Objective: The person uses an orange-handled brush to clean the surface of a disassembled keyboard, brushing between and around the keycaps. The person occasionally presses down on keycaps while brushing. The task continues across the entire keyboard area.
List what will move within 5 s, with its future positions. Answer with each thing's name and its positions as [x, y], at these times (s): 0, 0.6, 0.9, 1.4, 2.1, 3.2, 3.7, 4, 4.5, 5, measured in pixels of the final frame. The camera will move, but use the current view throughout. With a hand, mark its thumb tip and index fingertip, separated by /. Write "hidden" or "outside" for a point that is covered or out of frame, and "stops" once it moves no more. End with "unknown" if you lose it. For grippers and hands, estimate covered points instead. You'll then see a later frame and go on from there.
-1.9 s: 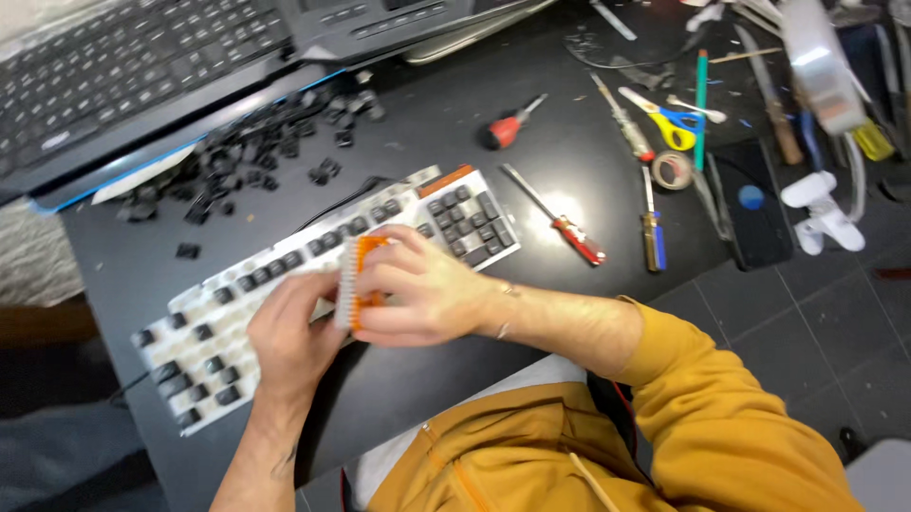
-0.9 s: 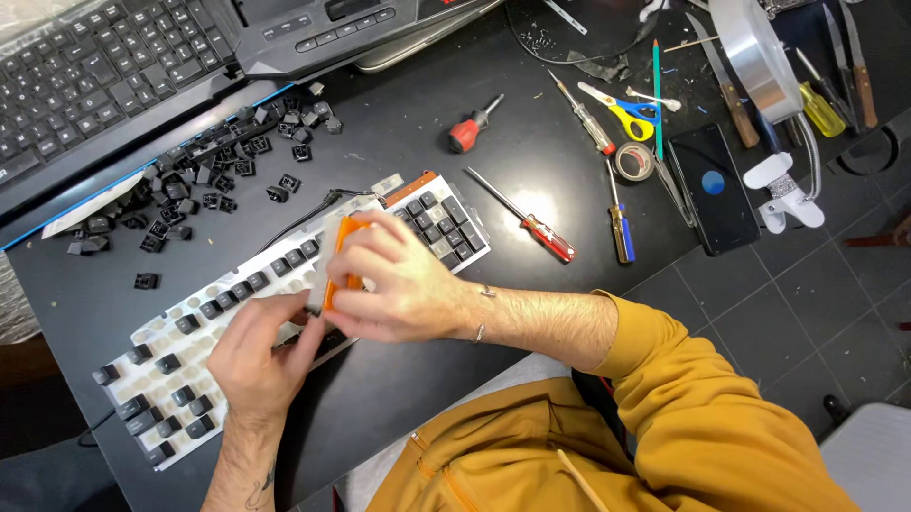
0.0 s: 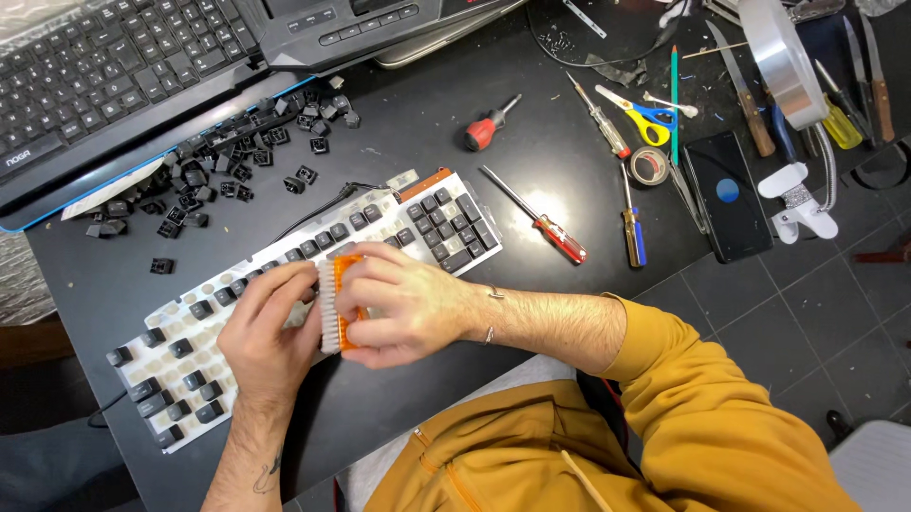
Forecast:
orange brush with white bristles: [337, 303] [343, 288] [341, 294] [348, 262] [349, 249] [344, 275] [340, 301] [338, 341] [343, 299] [349, 271]
black keycap: [313, 289] [320, 292] [318, 292] [321, 298] [324, 308] hidden [297, 275] [310, 271] [309, 282] [289, 272]
left hand: [326, 275]/[320, 271] [325, 284]/[319, 281] [325, 284]/[321, 281] [332, 292]/[324, 293] [331, 294]/[322, 296] [330, 298]/[321, 293] [303, 280]/[293, 259] [311, 277]/[305, 261] [313, 289]/[311, 277] [293, 281]/[281, 264]
right hand: [342, 352]/[363, 335] [333, 330]/[356, 319] [331, 344]/[349, 327] [334, 313]/[359, 304] [333, 300]/[356, 293] [349, 296]/[378, 292] [339, 364]/[364, 331] [341, 401]/[361, 368] [338, 339]/[363, 323] [333, 318]/[364, 303]

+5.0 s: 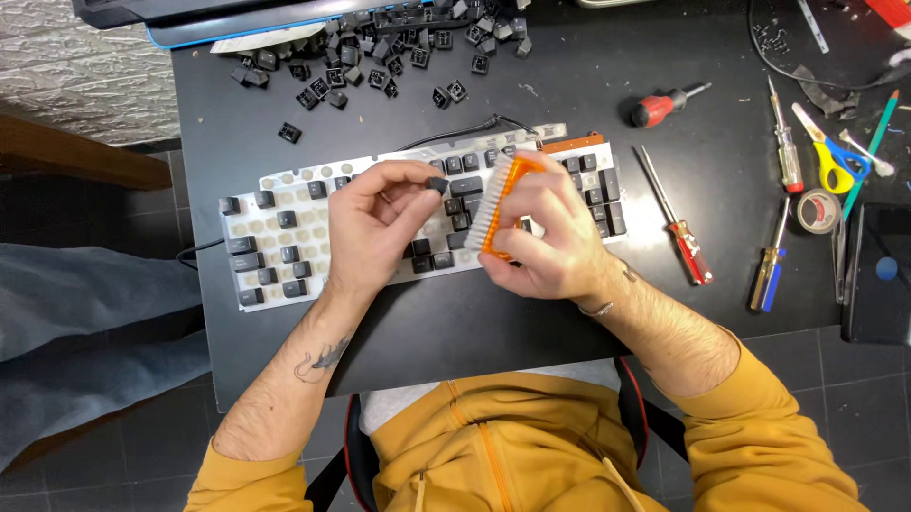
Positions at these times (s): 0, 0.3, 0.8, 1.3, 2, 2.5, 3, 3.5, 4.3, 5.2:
orange brush with white bristles: [503, 206] [486, 223] [558, 153] [539, 155] [538, 156] [488, 210] [507, 172] [472, 232] [506, 170] [490, 188]
black keycap: [437, 185] [453, 193] [462, 218] [456, 204] [454, 219] [448, 212] [455, 224] [437, 218] [411, 211] [402, 214]
left hand: [437, 195]/[432, 174] [450, 206]/[445, 182] [465, 228]/[460, 207] [454, 211]/[456, 187] [458, 220]/[451, 210] [458, 221]/[450, 212] [457, 224]/[455, 218] [456, 219]/[453, 211] [407, 215]/[416, 200] [398, 227]/[406, 202]
right hand: [473, 247]/[500, 244] [460, 280]/[482, 270] [531, 187]/[550, 205] [510, 186]/[535, 199] [499, 190]/[518, 211] [475, 219]/[489, 239] [483, 205]/[506, 223] [471, 262]/[485, 262] [489, 201]/[512, 205] [474, 217]/[495, 220]

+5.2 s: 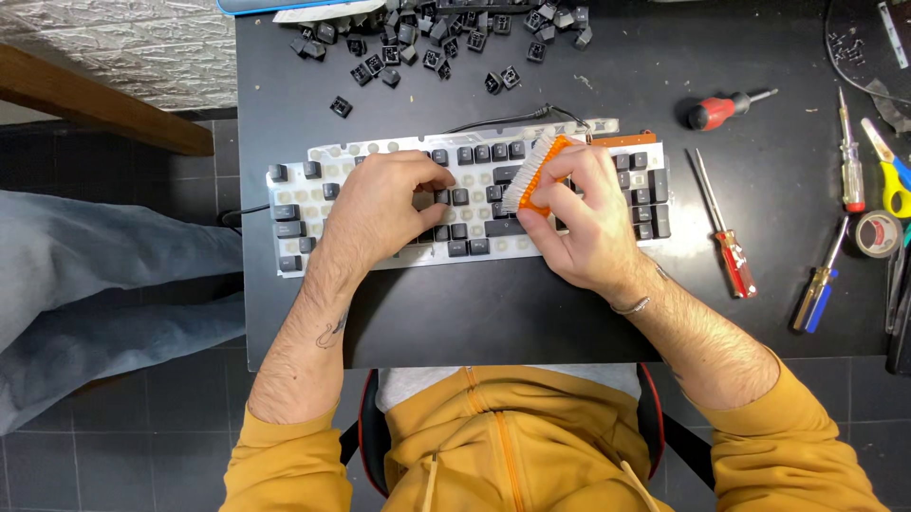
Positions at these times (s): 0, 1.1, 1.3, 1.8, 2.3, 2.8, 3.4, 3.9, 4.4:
orange brush with white bristles: [538, 176] [523, 194] [509, 216] [517, 227] [516, 231] [513, 230] [510, 239] [505, 238] [517, 251]
left hand: [437, 209]/[449, 184] [442, 210]/[452, 188] [443, 208]/[451, 188] [449, 205]/[458, 195] [443, 203]/[457, 186] [439, 200]/[451, 189] [457, 268]/[458, 198] [452, 270]/[457, 196] [448, 134]/[446, 90]
right hand: [518, 204]/[539, 209] [506, 228]/[526, 226] [487, 254]/[509, 251] [492, 263]/[512, 258] [494, 268]/[514, 262] [493, 270]/[515, 264] [492, 280]/[512, 274] [485, 279]/[509, 271] [501, 303]/[528, 293]

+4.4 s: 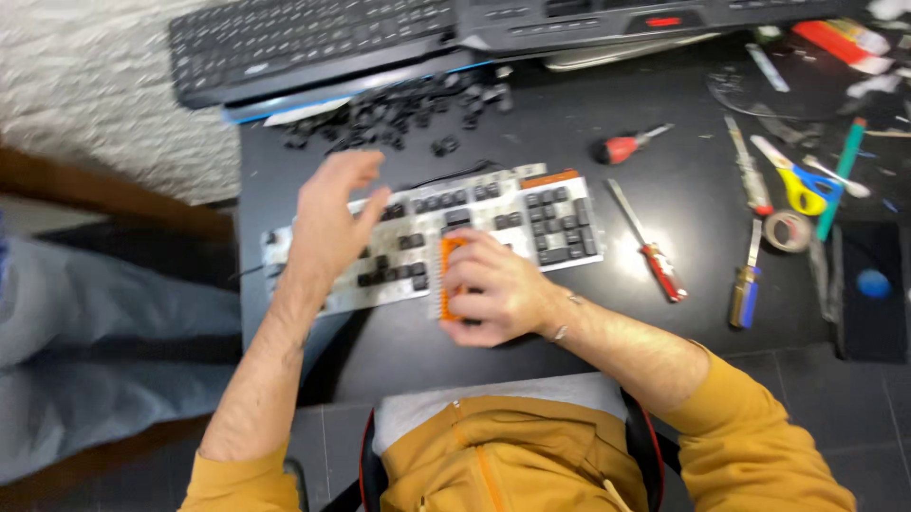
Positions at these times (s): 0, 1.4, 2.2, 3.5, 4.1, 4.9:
orange brush with white bristles: [446, 277] [466, 225] [463, 244] [511, 177] [455, 247] [443, 276]
black keycap: [438, 148] [439, 205] hidden [452, 226] [445, 215] [437, 200]
left hand: [392, 194]/[385, 161] [446, 201]/[439, 190] [451, 212]/[453, 206] [457, 218]/[456, 213] [448, 208]/[448, 205] [444, 204]/[431, 192]
right hand: [436, 321]/[459, 311] [445, 256]/[466, 256] [454, 279]/[468, 279] [483, 207]/[504, 217] [452, 290]/[474, 285] [441, 317]/[460, 307]

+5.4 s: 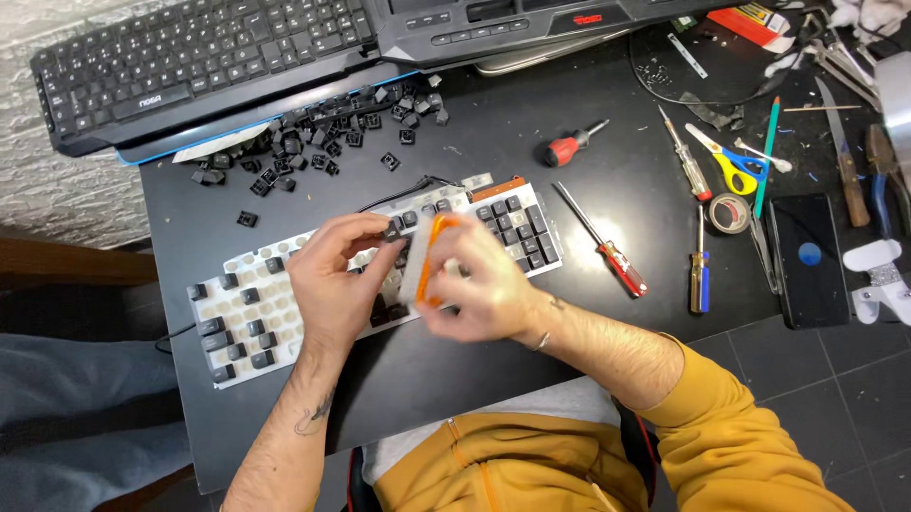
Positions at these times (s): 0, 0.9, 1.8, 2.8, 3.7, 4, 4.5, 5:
orange brush with white bristles: [427, 262] [456, 210] [441, 229] [451, 224] [442, 241] [458, 191] stops
black keycap: [391, 232] [408, 252] [394, 239] [402, 251] stops
left hand: [399, 238]/[382, 225] [414, 258]/[403, 246] [399, 244]/[390, 227] [402, 245]/[403, 237] [406, 252]/[409, 244] [404, 248]/[399, 246] [404, 248]/[397, 247] [400, 254]/[399, 233]
right hand: [418, 300]/[440, 296] [451, 237]/[466, 251] [441, 259]/[463, 256] [438, 259]/[460, 261] [431, 275]/[453, 274] [458, 213]/[471, 225] [449, 214]/[462, 227] [439, 215]/[458, 224]

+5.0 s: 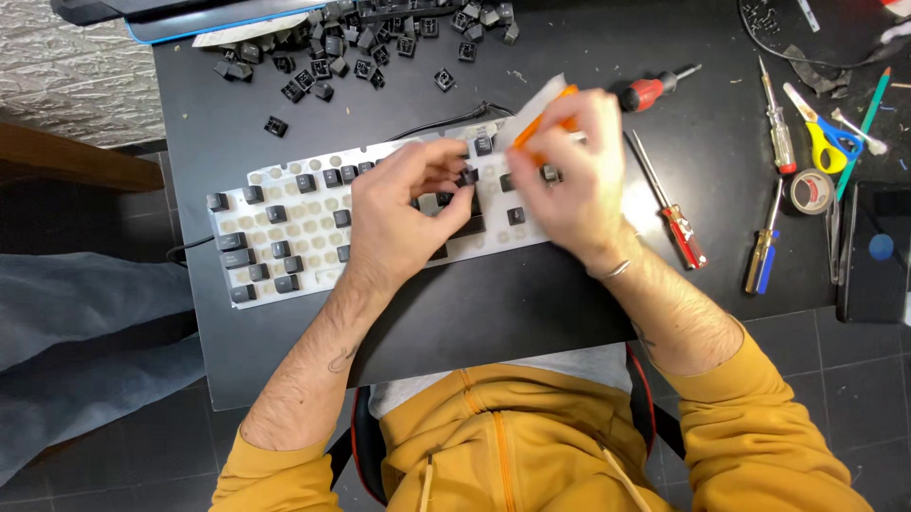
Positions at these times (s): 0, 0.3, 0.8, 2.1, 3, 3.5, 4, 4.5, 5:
orange brush with white bristles: [538, 118] [547, 117] [548, 115] [565, 103] stops
black keycap: [467, 176] [466, 173] [471, 183] [504, 233] stops
left hand: [461, 185]/[469, 160] [462, 183]/[473, 162] [478, 196]/[476, 176] [502, 238]/[501, 227] stops
right hand: [515, 145]/[535, 159] [535, 139]/[548, 154] [537, 140]/[548, 151] [584, 109]/[574, 131] [585, 109]/[575, 133] [582, 110]/[573, 133] [578, 112]/[568, 133] stops

